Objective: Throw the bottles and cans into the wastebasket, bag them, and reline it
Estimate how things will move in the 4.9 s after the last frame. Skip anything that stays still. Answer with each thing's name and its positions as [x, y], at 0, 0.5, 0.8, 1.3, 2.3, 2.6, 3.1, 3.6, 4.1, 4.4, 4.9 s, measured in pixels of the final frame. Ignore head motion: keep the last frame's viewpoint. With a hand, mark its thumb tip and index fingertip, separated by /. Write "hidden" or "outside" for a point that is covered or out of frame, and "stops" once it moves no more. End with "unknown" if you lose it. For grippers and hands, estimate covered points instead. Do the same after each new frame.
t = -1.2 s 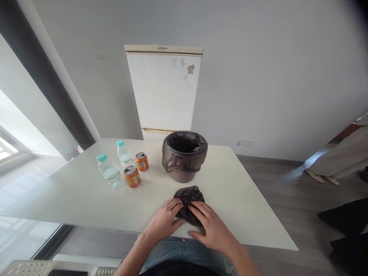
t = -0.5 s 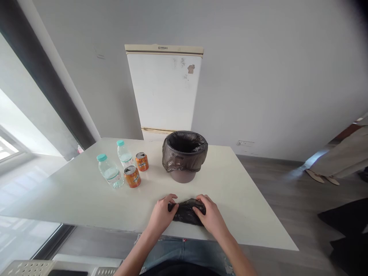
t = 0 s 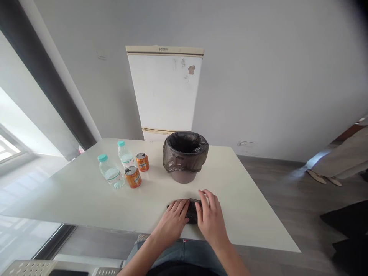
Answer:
folded black trash bag: [191, 211] [188, 211] [188, 211] [188, 212] [234, 186] [236, 188] [237, 188] [241, 189] stops
left hand: [187, 218]/[191, 205] [186, 219]/[191, 203] [186, 220]/[192, 201] [186, 221]/[192, 201] [182, 211]/[184, 207] [181, 211]/[184, 208] [181, 210]/[184, 208] [165, 181]/[169, 183] [163, 175]/[160, 177] [162, 176]/[161, 178] [163, 179]/[163, 182]
right hand: [196, 205]/[194, 195] [187, 219]/[185, 199] [187, 220]/[186, 198] [187, 221]/[186, 199] [238, 190]/[237, 179] [240, 191]/[238, 184] [243, 190]/[239, 182] [210, 176]/[208, 175] [206, 170]/[205, 171] stops

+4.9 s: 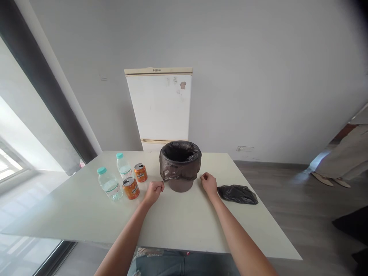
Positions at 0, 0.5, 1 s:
clear plastic bottle with teal cap: [110, 185] [110, 185] [93, 153]
left hand: [160, 188]/[160, 191] [107, 168]/[100, 163] [80, 151]/[65, 141]

